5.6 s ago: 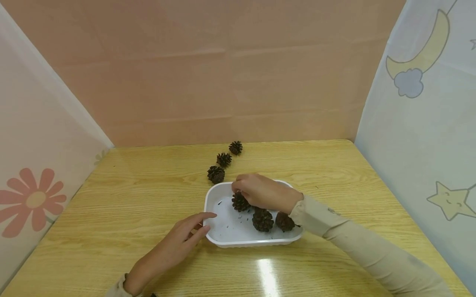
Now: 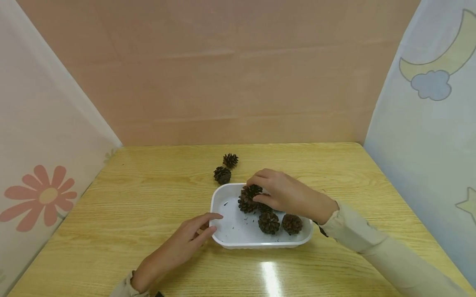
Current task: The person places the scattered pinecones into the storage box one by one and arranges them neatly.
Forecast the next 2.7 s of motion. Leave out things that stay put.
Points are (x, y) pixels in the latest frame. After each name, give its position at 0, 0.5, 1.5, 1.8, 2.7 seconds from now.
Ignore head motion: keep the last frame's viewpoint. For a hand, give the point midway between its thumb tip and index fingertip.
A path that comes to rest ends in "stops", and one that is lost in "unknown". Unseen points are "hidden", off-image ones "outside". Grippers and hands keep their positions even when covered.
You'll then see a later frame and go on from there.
brown pinecone: (252, 193) (250, 214) (249, 226) stops
right hand: (253, 196) (252, 217) (249, 228) (250, 226) (245, 200)

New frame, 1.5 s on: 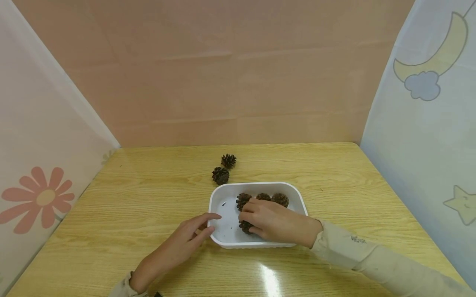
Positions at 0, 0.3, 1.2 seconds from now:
right hand: (247, 228) (248, 226) (243, 200)

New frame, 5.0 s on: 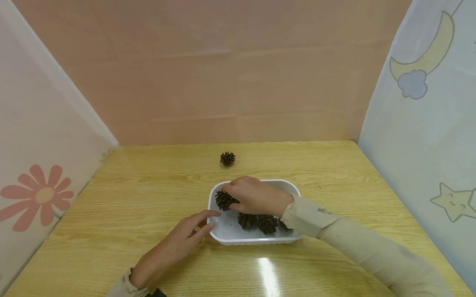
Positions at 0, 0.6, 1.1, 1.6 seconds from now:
right hand: (231, 205) (229, 205) (232, 183) (233, 165)

